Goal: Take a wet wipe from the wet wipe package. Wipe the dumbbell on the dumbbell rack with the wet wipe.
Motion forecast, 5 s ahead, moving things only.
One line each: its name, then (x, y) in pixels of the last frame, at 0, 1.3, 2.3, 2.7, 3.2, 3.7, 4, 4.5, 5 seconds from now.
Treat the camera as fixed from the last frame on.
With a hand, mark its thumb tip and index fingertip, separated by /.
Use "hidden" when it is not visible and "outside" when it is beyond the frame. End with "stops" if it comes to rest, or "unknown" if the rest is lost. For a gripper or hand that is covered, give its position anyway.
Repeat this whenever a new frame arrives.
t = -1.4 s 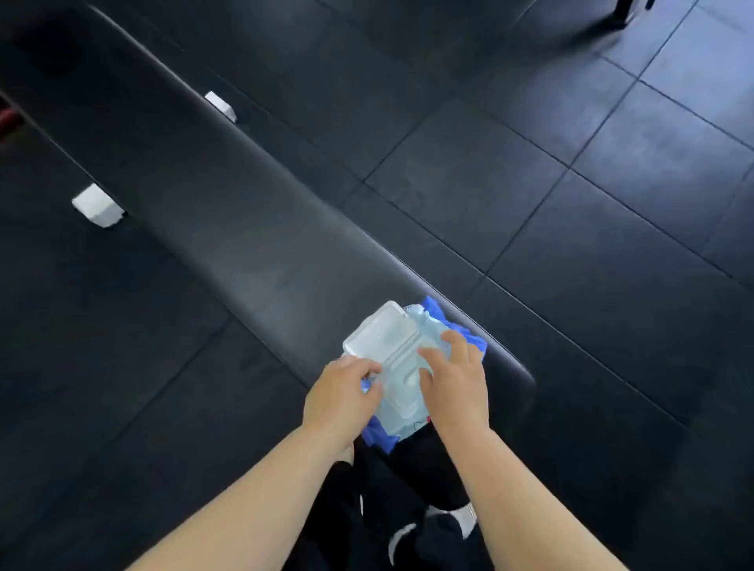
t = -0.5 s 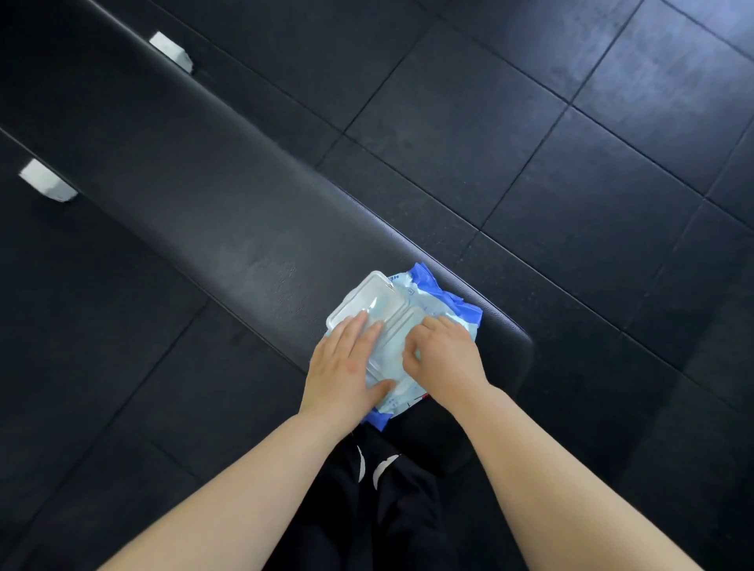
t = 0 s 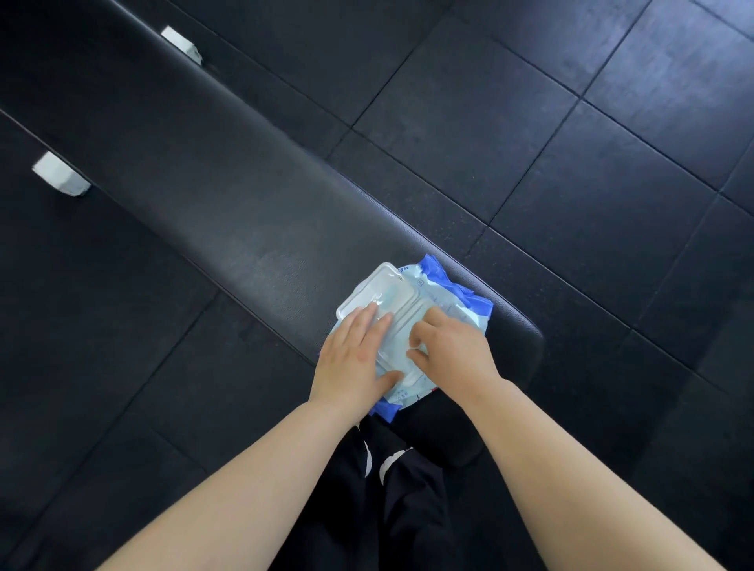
left hand: (404, 359)/(388, 296) outside unknown
right hand: (405, 334)/(409, 325) outside unknown

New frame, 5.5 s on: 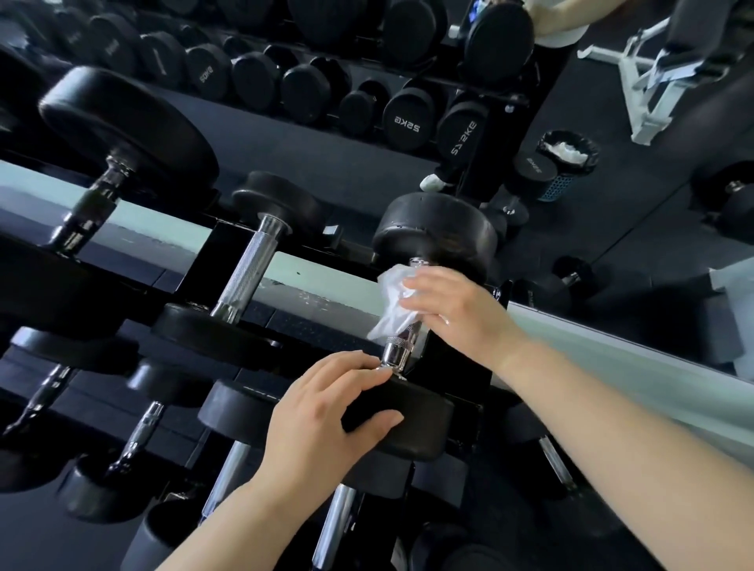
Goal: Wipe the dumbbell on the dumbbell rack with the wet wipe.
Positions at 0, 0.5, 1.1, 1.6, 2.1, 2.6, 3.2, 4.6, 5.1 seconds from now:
white wet wipe: (398, 303) (388, 310) (478, 335) (419, 336) (420, 352) (427, 338) (416, 346) (399, 306) (375, 304)
left hand: (396, 405)/(390, 373) (397, 441)/(384, 352) (403, 440)/(381, 351) (397, 445)/(381, 352) (391, 447)/(379, 353) (397, 442)/(393, 360) (394, 442)/(388, 358) (415, 288)/(404, 287) (381, 287)/(393, 266)
right hand: (417, 306)/(401, 306) (405, 327)/(391, 326) (490, 305)/(490, 309) (425, 308)/(419, 301) (423, 340)/(422, 339) (435, 323)/(438, 322) (419, 332)/(417, 333) (435, 356)/(410, 367) (434, 359)/(411, 368)

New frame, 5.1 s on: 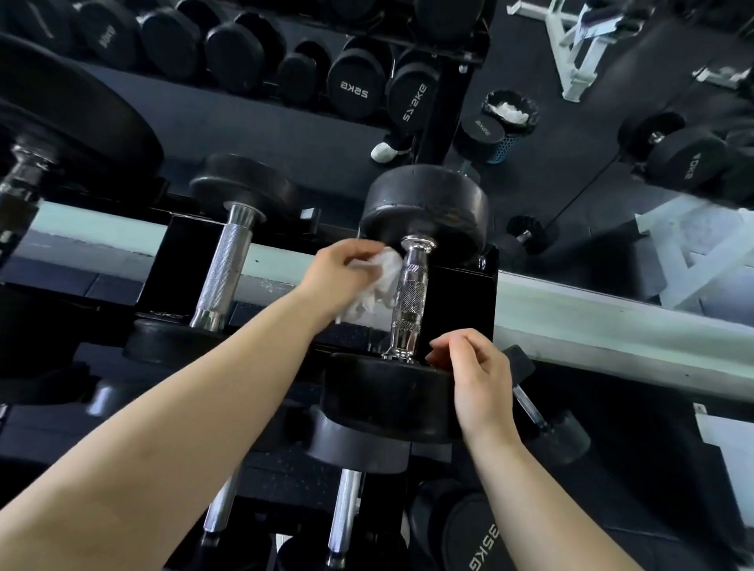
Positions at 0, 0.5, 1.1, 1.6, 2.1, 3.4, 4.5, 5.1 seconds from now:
white wet wipe: (373, 288) (367, 297) (374, 333) (420, 310) (437, 326) (488, 302) (428, 338) (425, 338)
left hand: (377, 270)/(389, 247) (372, 280)/(373, 271) (391, 304)/(389, 303) (427, 292)/(440, 293) (407, 294)/(435, 298) (446, 336)/(449, 325) (438, 357)/(429, 361) (447, 350)/(432, 357)
right hand: (445, 338)/(428, 351) (443, 335)/(426, 353) (447, 344)/(427, 354) (448, 331)/(432, 350) (480, 269)/(461, 288) (494, 298)/(489, 289) (422, 338)/(418, 328) (436, 333)/(424, 319)

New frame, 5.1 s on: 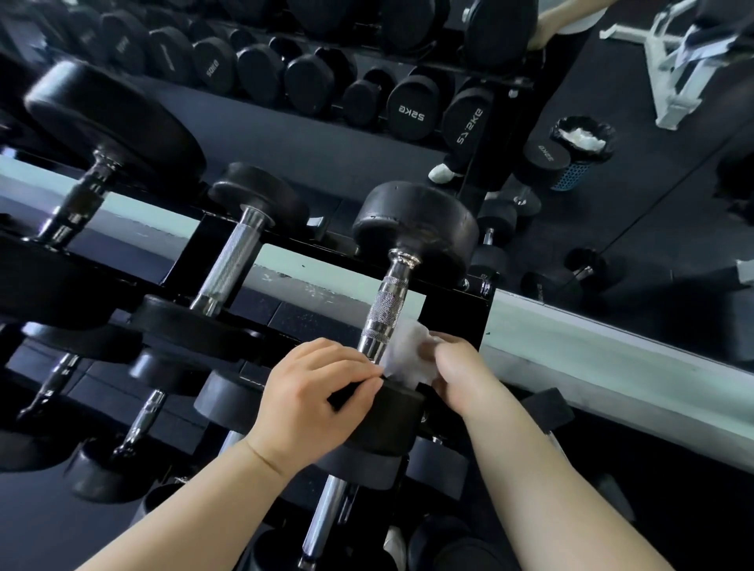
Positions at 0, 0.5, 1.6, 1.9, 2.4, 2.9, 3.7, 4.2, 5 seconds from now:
white wet wipe: (409, 353) (409, 320) (359, 320) (227, 310) (230, 248) (229, 240) (217, 276) (226, 262) (251, 250)
left hand: (380, 358)/(380, 366) (379, 360)/(380, 365) (156, 334)/(182, 328) (77, 330)/(112, 310) (149, 316)/(177, 273) (133, 325)/(171, 281) (136, 324)/(165, 278) (139, 324)/(167, 277) (130, 327)/(169, 280)
right hand: (419, 350)/(412, 334) (410, 320)/(403, 313) (359, 314)/(347, 290) (217, 296)/(241, 277) (235, 242)/(231, 238) (215, 242)/(225, 238) (209, 261)/(206, 260) (220, 246)/(225, 248) (255, 232)/(247, 231)

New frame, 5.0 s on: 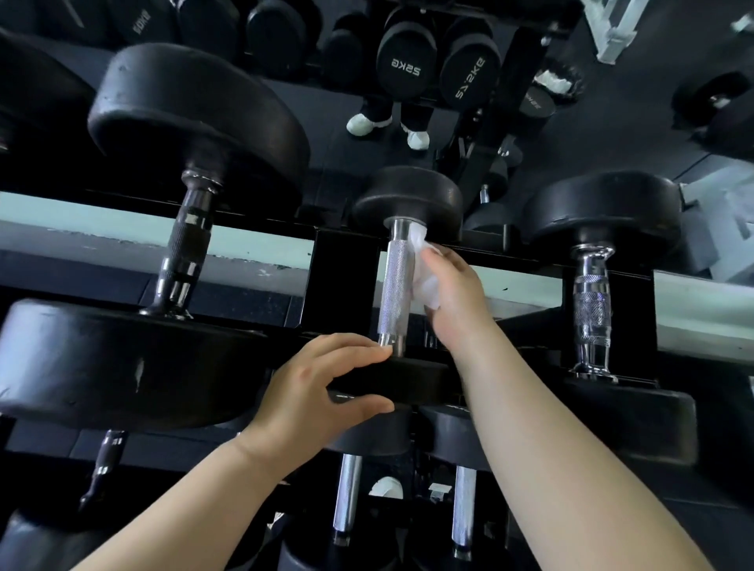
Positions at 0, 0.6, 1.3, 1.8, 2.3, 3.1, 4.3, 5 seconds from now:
white wet wipe: (423, 271) (419, 260) (418, 324) (422, 302) (450, 320) (362, 279) (384, 252) (376, 300)
left hand: (400, 406)/(395, 334) (399, 400)/(391, 334) (397, 403)/(392, 332) (401, 403)/(391, 328) (422, 323)/(425, 288) (369, 260)/(354, 279) (366, 260)/(388, 255) (383, 289)/(379, 305)
right hand: (417, 249)/(420, 251) (414, 254)/(413, 247) (406, 307)/(405, 305) (415, 279)/(407, 280) (438, 303)/(438, 284) (425, 307)/(406, 315) (429, 323)/(411, 333) (427, 321)/(410, 335)

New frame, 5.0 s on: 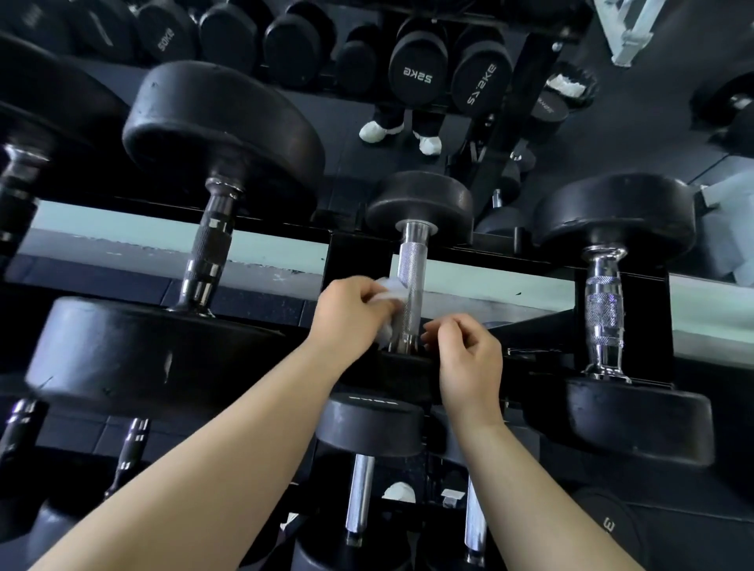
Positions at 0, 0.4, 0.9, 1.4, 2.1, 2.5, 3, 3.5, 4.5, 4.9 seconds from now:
white wet wipe: (389, 300) (414, 274) (377, 312) (376, 315) (389, 287) (359, 296) (252, 295) (206, 219) (186, 221) (180, 225)
left hand: (395, 290)/(392, 305) (398, 248)/(406, 250) (381, 285)/(393, 289) (385, 279)/(389, 286) (392, 262)/(398, 264) (334, 279)/(362, 291) (54, 307)/(64, 280) (80, 315)/(73, 291) stops
right hand: (439, 321)/(422, 334) (438, 323)/(420, 335) (437, 323)/(420, 334) (439, 322)/(419, 333) (441, 323)/(422, 334) (372, 308)/(416, 235) (260, 260)/(246, 250) (199, 231)/(191, 219) (179, 231)/(173, 247) (178, 237)/(175, 257)

